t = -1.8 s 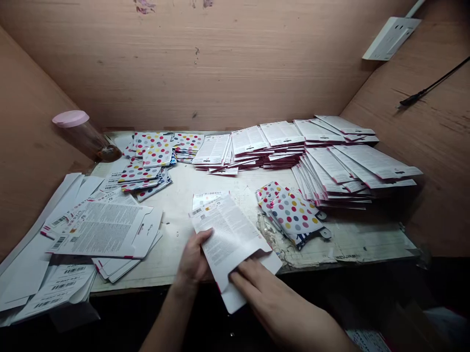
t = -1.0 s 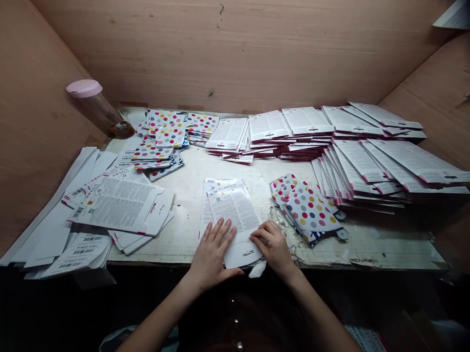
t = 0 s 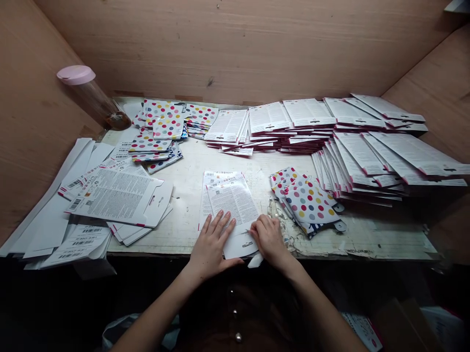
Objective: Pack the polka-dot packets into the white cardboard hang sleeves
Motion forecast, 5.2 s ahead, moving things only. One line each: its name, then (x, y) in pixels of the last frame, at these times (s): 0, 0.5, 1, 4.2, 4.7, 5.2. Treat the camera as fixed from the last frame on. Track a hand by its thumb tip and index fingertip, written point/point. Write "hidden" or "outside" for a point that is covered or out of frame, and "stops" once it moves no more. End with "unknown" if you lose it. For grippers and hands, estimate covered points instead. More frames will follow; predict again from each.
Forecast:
white cardboard hang sleeve: (234, 218) (235, 210) (234, 208) hidden hidden hidden
white cardboard hang sleeve: (207, 191) (207, 191) (207, 191) hidden hidden (191, 236)
left hand: (244, 262)/(237, 220) (233, 244)/(237, 243) (232, 243)/(238, 244) unknown

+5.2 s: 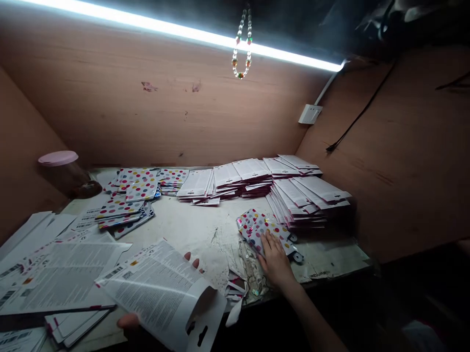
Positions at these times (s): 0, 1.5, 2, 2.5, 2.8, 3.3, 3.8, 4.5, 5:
white cardboard hang sleeve: (162, 293) (195, 281) (206, 272) (206, 276) (204, 276) (203, 274) (205, 274) (204, 265) (196, 260)
polka-dot packet: (263, 232) (214, 317) hidden hidden hidden hidden hidden hidden hidden
left hand: (142, 291)/(166, 255) (166, 274)/(207, 247) (195, 267)/(182, 246) (211, 323)/(207, 283) (211, 326)/(206, 282) (211, 325)/(207, 282) (211, 325)/(206, 282) (196, 303)/(199, 303) (183, 279)/(191, 284)
right hand: (259, 254)/(261, 235) (221, 302)/(204, 282) (232, 275)/(224, 275) (219, 278)/(219, 283) (217, 278)/(218, 285) (219, 281)/(218, 287) (219, 275)/(219, 281) (216, 289)/(211, 293) (212, 278)/(199, 265)

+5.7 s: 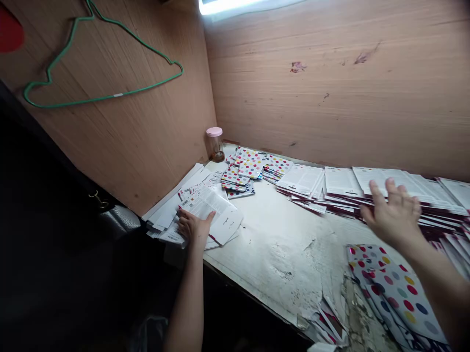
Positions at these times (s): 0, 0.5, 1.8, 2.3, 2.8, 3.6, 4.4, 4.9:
white cardboard hang sleeve: hidden hidden (294, 280) hidden hidden (304, 323) (321, 326) outside
pile of empty white sleeves: (211, 213) (211, 214) (304, 252) stops
polka-dot packet: (397, 288) (397, 288) (397, 288) (397, 288) (397, 288) (443, 333) outside hidden
left hand: (213, 212)/(178, 211) (206, 211)/(196, 203) (286, 291)/(292, 285) unknown
right hand: (360, 203)/(373, 184) (309, 253)/(307, 239) (324, 314)/(313, 301) unknown

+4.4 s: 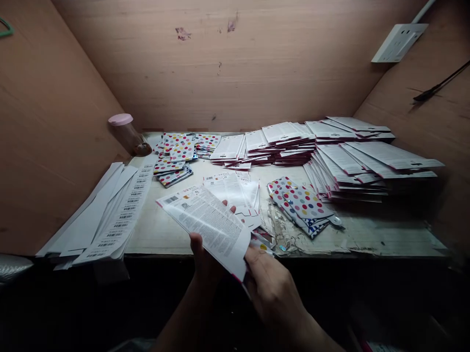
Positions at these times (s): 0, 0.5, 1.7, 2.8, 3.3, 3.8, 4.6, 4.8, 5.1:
white cardboard hang sleeve: (209, 227) (234, 253) (231, 224) (233, 219) (266, 164) (292, 130) stops
white cardboard hang sleeve: hidden hidden hidden hidden (219, 199) (214, 192) (214, 248) (196, 239) (204, 229)
left hand: (188, 230)/(221, 203) (210, 234)/(246, 225) (230, 269)/(232, 239) (222, 244)/(212, 241) (211, 205)/(194, 190) (208, 214)/(199, 208) unknown
right hand: (254, 272)/(244, 244) (241, 285)/(226, 262) (245, 235)/(244, 238) (244, 242)/(239, 241) (282, 178)/(271, 165) (243, 228)/(234, 227) (253, 259)/(236, 257) (262, 254)/(244, 257) (303, 212)/(304, 198)

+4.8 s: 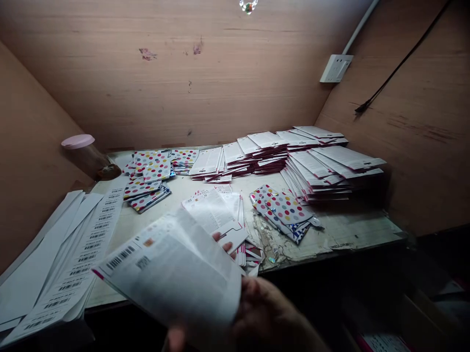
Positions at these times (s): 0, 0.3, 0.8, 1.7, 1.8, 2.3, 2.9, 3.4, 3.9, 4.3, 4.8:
white cardboard hang sleeve: (176, 274) (184, 259) (180, 253) (199, 263) (232, 273) (219, 238) (220, 240) (221, 240) (221, 234) (222, 235) (259, 140)
polka-dot packet: (282, 205) (277, 205) (234, 277) (232, 294) hidden hidden hidden hidden hidden hidden hidden
right hand: (250, 276)/(233, 282) (286, 218)/(285, 203) (273, 293)/(250, 273) (236, 299)/(220, 278) (232, 274)/(227, 262) (249, 252)/(243, 248) (238, 249)/(239, 254) (244, 300)/(239, 291) (240, 254)/(246, 250) (237, 264)/(221, 250) (251, 154)/(250, 149)

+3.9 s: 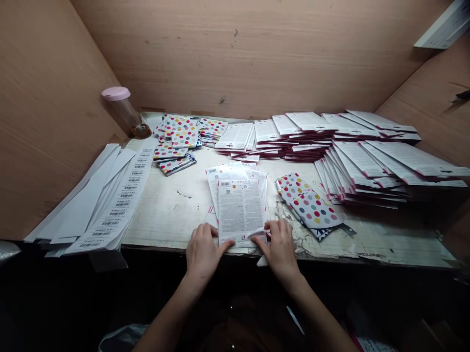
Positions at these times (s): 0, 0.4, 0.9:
white cardboard hang sleeve: (241, 212) (248, 214) (308, 119)
left hand: (230, 240)/(217, 235) (229, 227)/(233, 244) (222, 198)/(208, 188)
right hand: (258, 235)/(264, 234) (259, 245)/(246, 228) (293, 134)/(293, 128)

